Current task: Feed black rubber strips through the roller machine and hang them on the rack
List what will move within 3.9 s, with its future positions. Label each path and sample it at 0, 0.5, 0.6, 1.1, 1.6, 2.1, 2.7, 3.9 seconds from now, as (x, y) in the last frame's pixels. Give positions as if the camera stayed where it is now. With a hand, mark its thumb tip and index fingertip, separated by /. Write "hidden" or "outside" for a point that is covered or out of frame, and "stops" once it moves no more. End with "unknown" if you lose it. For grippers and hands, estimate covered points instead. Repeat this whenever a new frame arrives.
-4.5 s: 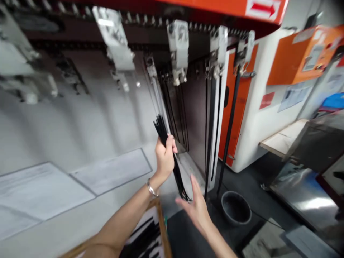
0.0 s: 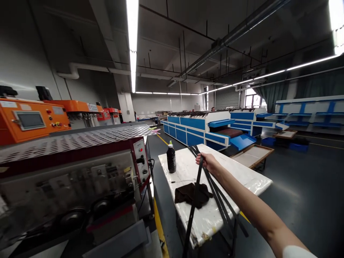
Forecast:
single black rubber strip: (193, 204) outside hidden outside (7, 218) (39, 143) (39, 164) (90, 181)

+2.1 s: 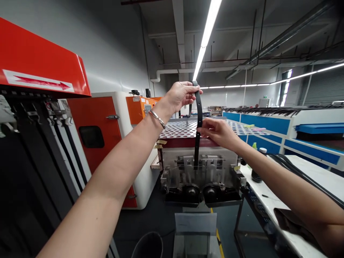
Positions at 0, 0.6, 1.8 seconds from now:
single black rubber strip: (199, 120) (195, 137) (202, 158)
left hand: (201, 88)/(199, 89) (199, 110)/(198, 110) (197, 153)/(195, 152)
right hand: (197, 130)/(202, 132) (194, 143)/(199, 147) (215, 220)/(220, 227)

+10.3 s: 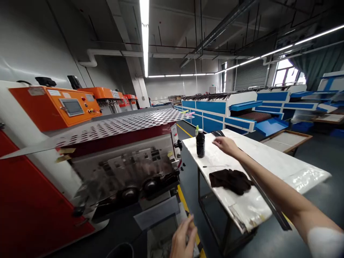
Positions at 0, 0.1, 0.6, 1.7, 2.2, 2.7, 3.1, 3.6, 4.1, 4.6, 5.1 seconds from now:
black plastic bottle: (200, 144) (200, 144) (198, 141) (209, 175) (188, 219) outside outside outside outside outside outside
small bottle cap: (200, 130) (200, 130) (199, 130) (211, 135) (210, 157) (197, 160) (197, 160) hidden hidden hidden hidden
left hand: (200, 212)/(198, 201) (204, 184)/(199, 173) (203, 143)/(197, 140) (218, 181)/(214, 168) (199, 224)/(188, 206) outside outside outside/(111, 253) outside/(118, 235) (106, 257)/(117, 235) (108, 248)/(119, 232)
right hand: (213, 143)/(214, 144) (204, 130)/(206, 131) (196, 129)/(199, 128) (215, 136)/(210, 134) (207, 157)/(208, 153) (188, 211)/(185, 201) outside/(101, 254) (103, 257)/(99, 246) (108, 246)/(99, 247) (109, 240)/(99, 245) (110, 238)/(98, 243)

